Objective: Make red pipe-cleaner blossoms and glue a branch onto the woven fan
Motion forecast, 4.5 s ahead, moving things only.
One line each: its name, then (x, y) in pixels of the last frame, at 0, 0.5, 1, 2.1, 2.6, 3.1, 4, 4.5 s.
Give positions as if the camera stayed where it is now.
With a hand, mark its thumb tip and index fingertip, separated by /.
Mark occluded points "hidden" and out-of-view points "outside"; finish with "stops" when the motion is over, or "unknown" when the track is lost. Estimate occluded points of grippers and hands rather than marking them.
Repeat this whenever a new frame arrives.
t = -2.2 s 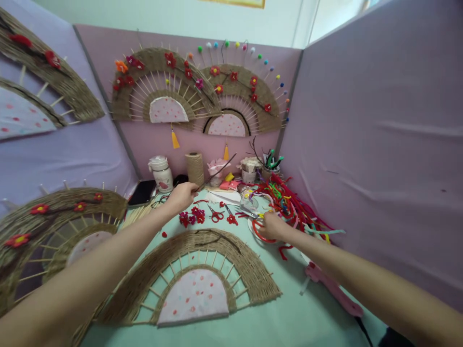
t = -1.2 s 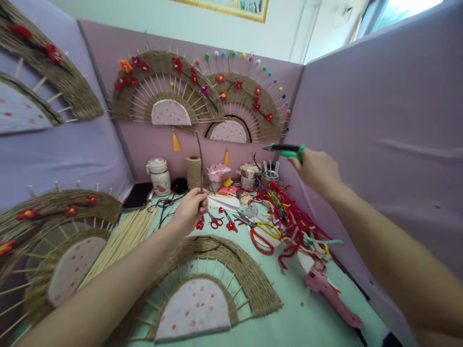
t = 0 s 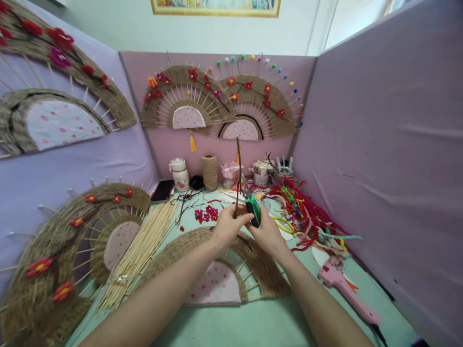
green-handled pliers: (252, 209) (257, 208) (257, 217) (262, 217) (260, 215) (275, 211) (258, 219) (253, 223)
long brown twig: (239, 174) (240, 169) (239, 167) (240, 188) (238, 192) (243, 202) (219, 230) (219, 228)
left hand: (255, 213)/(249, 209) (249, 206)/(249, 199) (225, 192)/(228, 195) (233, 196)/(237, 199) (228, 198)/(231, 199) (229, 194)/(231, 197) (208, 232)/(209, 234) (209, 231)/(210, 234)
right hand: (245, 220)/(251, 211) (250, 219)/(259, 216) (253, 234)/(251, 227) (260, 234)/(255, 232) (255, 231)/(255, 229) (263, 219)/(266, 216) (260, 222)/(273, 209) (229, 232)/(224, 229)

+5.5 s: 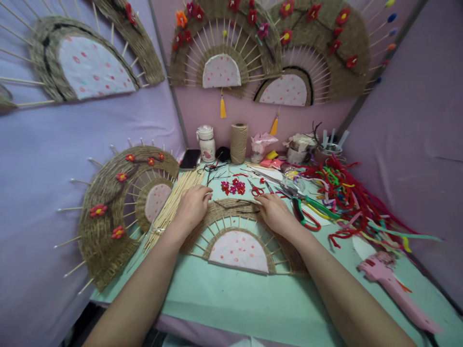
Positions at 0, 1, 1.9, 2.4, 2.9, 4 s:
green-handled pliers: (299, 200) (299, 200) (299, 200) (303, 201) (299, 201) (247, 231)
long brown twig: (233, 200) (240, 201) (236, 203) (233, 202) (225, 201) (243, 184)
left hand: (210, 193)/(213, 193) (221, 206)/(223, 208) (219, 206)/(221, 208) (219, 204)/(221, 208) (210, 200)/(212, 203) (232, 193)/(234, 194)
right hand: (261, 205)/(254, 198) (266, 207)/(263, 203) (285, 198)/(282, 192) (294, 207)/(316, 199) (295, 210)/(315, 198) (256, 236)/(247, 213)

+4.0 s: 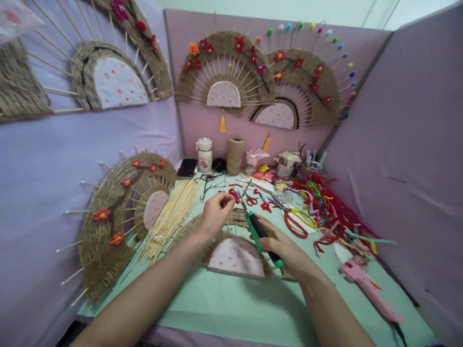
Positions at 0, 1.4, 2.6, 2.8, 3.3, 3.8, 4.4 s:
green-handled pliers: (258, 230) (327, 218) (293, 213) (293, 214) stops
long brown twig: (243, 193) (253, 212) (240, 211) (241, 210) (242, 210) (237, 211) (236, 211)
left hand: (234, 201)/(235, 202) (244, 215)/(244, 218) (233, 212)/(233, 216) (233, 213)/(233, 215) (233, 213)/(234, 216) (226, 207)/(226, 211) (223, 217)/(224, 216)
right hand: (258, 240)/(247, 220) (310, 216)/(307, 212) (288, 221)/(302, 210) (271, 209)/(269, 200) (253, 211)/(247, 213) stops

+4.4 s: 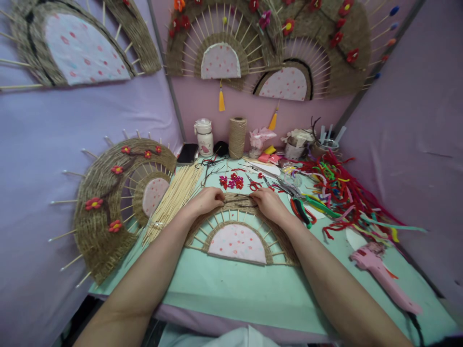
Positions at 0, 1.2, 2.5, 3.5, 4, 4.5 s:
green-handled pliers: (301, 202) (301, 202) (303, 205) (301, 209) (283, 212) (264, 209)
long brown twig: (237, 197) (238, 196) (250, 198) (246, 198) (246, 193) (244, 186)
left hand: (223, 203)/(224, 202) (225, 200)/(225, 203) (243, 194)/(247, 195) (237, 194)/(239, 196) (239, 193)/(241, 191) (238, 186)/(236, 176)
right hand: (255, 197)/(249, 197) (255, 198)/(250, 198) (295, 209)/(319, 199) (298, 216)/(296, 200) (284, 225)/(275, 205) (267, 220)/(259, 214)

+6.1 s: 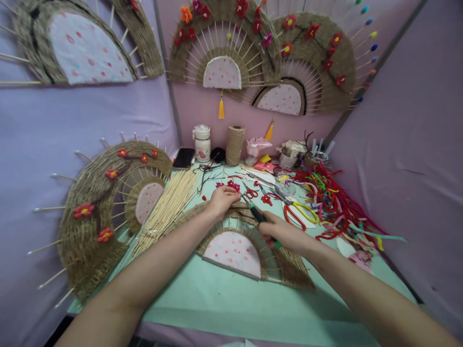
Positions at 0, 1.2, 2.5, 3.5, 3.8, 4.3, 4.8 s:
green-handled pliers: (259, 216) (303, 206) (310, 211) stops
long brown twig: (243, 199) (245, 203) (244, 206) (244, 209) (245, 209) (242, 208) (242, 207)
forked brown twig: (246, 213) (246, 213) (246, 213) (255, 218) stops
left hand: (245, 196)/(236, 192) (241, 193)/(244, 193) (231, 208)/(232, 207) (232, 209)/(234, 209) (232, 209)/(234, 210) (225, 208)/(227, 210) (223, 205)/(225, 208)
right hand: (258, 229)/(255, 223) (286, 210)/(292, 205) (268, 217)/(264, 215) (274, 226)/(271, 224) (275, 226)/(272, 225) (274, 229)/(272, 226) (266, 216)/(263, 217)

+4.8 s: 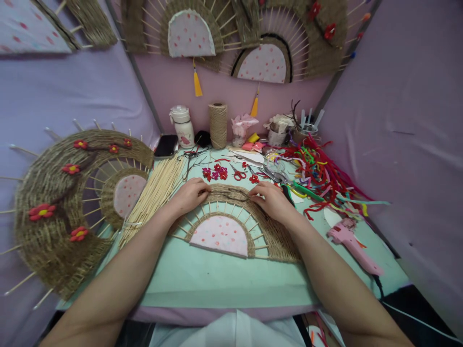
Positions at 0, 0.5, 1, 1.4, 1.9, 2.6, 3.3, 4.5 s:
left hand: (208, 191)/(211, 193) (212, 191)/(214, 193) (221, 194)/(224, 195) (222, 194)/(224, 195) (208, 191)/(211, 191) (218, 197)/(214, 203) stops
right hand: (253, 197)/(249, 198) (248, 199)/(247, 202) (253, 200)/(252, 203) (254, 200)/(253, 203) (259, 191)/(258, 194) stops

